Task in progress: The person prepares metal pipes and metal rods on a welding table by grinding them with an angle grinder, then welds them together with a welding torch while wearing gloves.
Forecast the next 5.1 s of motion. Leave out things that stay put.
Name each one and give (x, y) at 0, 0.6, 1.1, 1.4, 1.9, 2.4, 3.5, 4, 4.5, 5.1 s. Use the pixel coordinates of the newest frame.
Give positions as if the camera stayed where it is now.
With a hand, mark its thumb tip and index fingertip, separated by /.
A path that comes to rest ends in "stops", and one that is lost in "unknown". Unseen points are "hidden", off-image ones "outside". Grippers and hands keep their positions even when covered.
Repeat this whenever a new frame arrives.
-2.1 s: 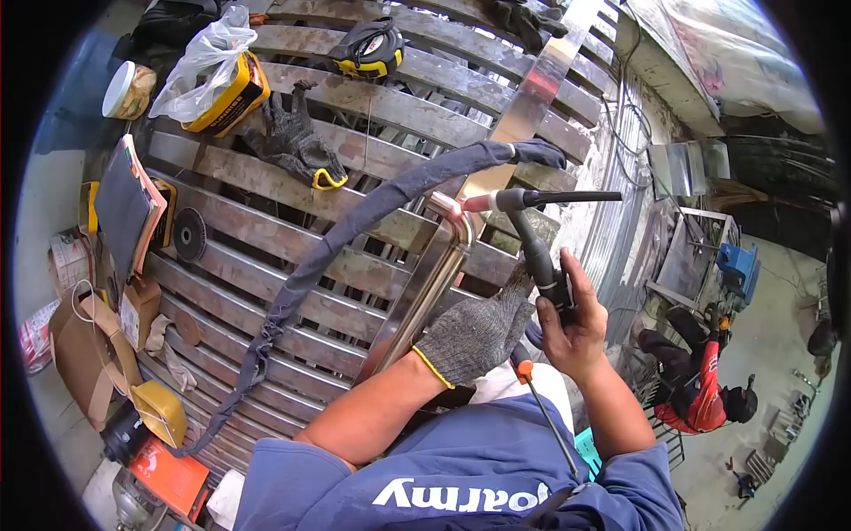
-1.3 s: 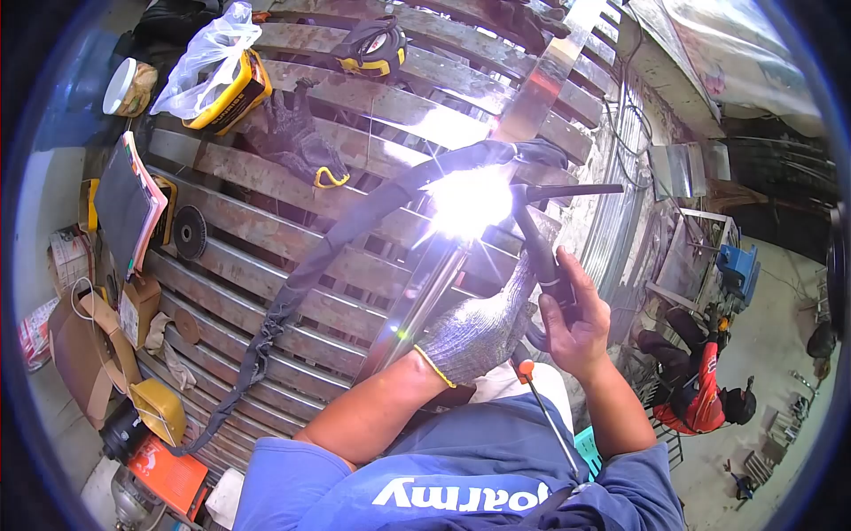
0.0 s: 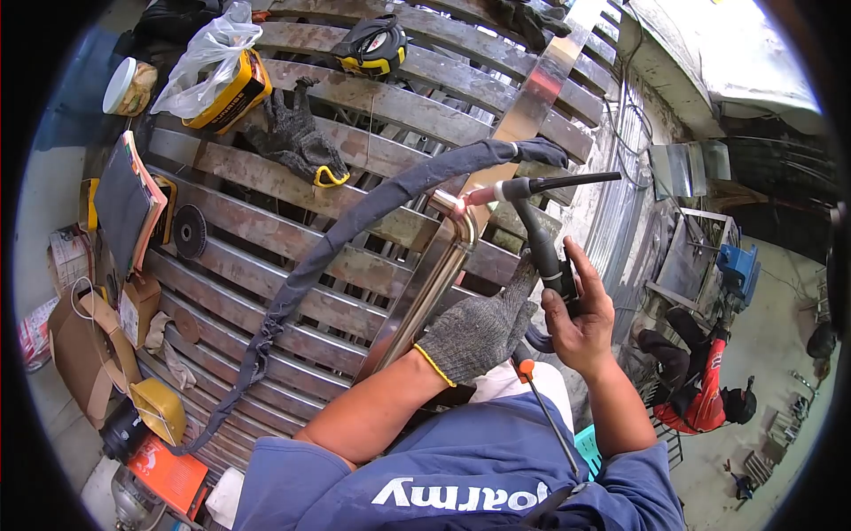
black TIG welding torch: (541, 244) (542, 240) (542, 240) (542, 237) (542, 237) (577, 224) (811, 368) (822, 360) hidden hidden
steel pipe with bent ends: (416, 305) (416, 305) (416, 305) (416, 305) (416, 305) (416, 305) (411, 481) outside outside outside
left hand: (516, 327)/(526, 273) (516, 326)/(527, 269) (517, 327)/(528, 278) (519, 328)/(527, 288) (521, 326)/(532, 269) (526, 309)/(532, 262) (469, 500)/(429, 508) outside outside outside
right hand: (549, 294)/(567, 243) (549, 294)/(563, 243) (552, 290)/(569, 237) (551, 286)/(570, 231) (551, 286)/(568, 232) (578, 271)/(616, 217) (788, 403)/(819, 355) unknown

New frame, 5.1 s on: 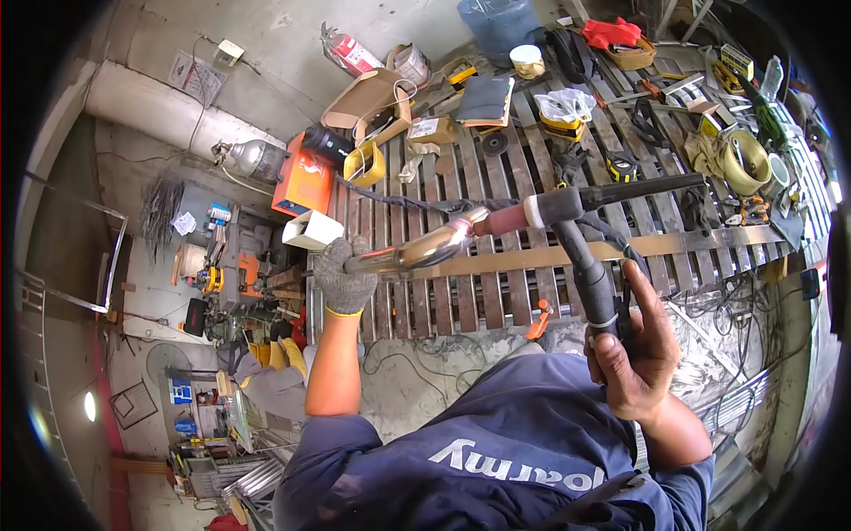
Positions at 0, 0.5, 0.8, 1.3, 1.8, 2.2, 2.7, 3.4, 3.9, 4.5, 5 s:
black TIG welding torch: (589, 276) (589, 265) (589, 262) (590, 259) (588, 270) (624, 258) (677, 252) (708, 270) (694, 279) (692, 278) (699, 282)
steel pipe with bent ends: (370, 262) (373, 255) (375, 254) (375, 254) (375, 255) (375, 259) (377, 264) (454, 277) (456, 264) (453, 251) (441, 251)
left hand: (362, 247)/(353, 266) (369, 238)/(360, 254) (369, 238)/(364, 254) (369, 237)/(363, 253) (372, 241)/(365, 253) (371, 240)/(364, 258) (370, 244)/(363, 265) (494, 286)/(484, 274) (490, 267)/(478, 253) (397, 246)/(400, 253) (366, 242)/(371, 243)
right hand: (604, 339)/(634, 262) (603, 327)/(636, 253) (605, 326)/(633, 255) (606, 322)/(635, 252) (600, 333)/(626, 266) (634, 324)/(676, 250) (672, 315)/(710, 257) (691, 326)/(733, 282) (676, 334)/(724, 294) (672, 328)/(728, 290) (690, 334)/(743, 286)

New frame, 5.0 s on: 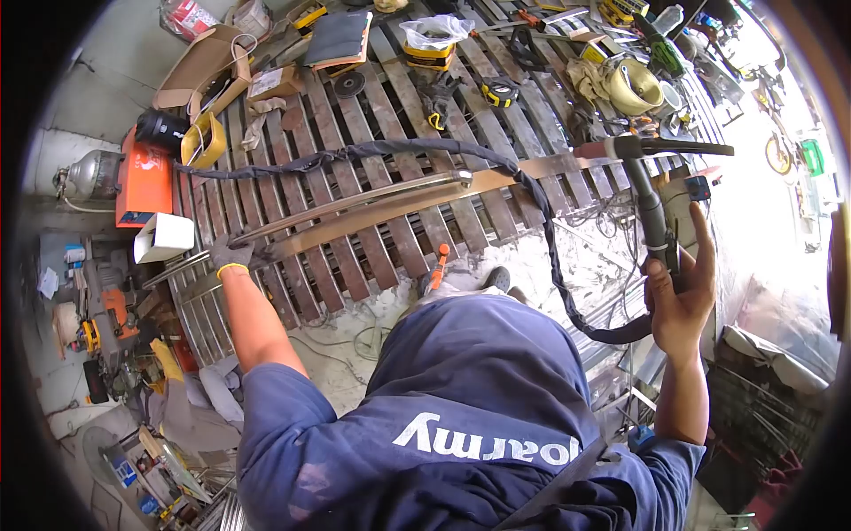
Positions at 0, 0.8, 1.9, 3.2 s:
black TIG welding torch: (649, 206) (669, 180) (674, 261) (542, 395)
steel pipe with bent ends: (303, 216) (222, 211) (543, 44) (207, 54)
right hand: (652, 259)/(693, 208) (672, 229)/(697, 184) (654, 296)/(702, 264) (497, 424)/(582, 425)

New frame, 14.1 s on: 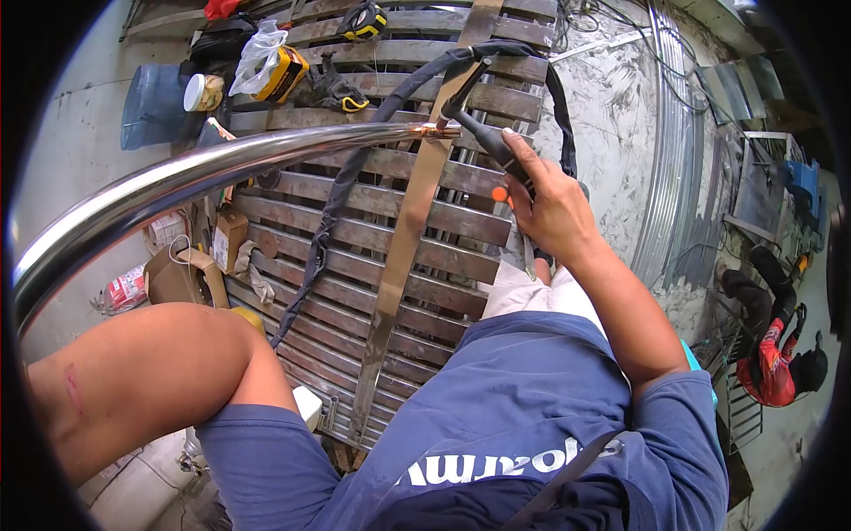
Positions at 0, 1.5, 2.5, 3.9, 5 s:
black TIG welding torch: (489, 139) (536, 113) outside (505, 27) (505, 27)
steel pipe with bent ends: (213, 162) (181, 165) (266, 447) (414, 281) (387, 260)
right hand: (513, 186)/(509, 130) (554, 155)/(587, 95) outside (534, 488)/(477, 477) (285, 463)/(441, 394)

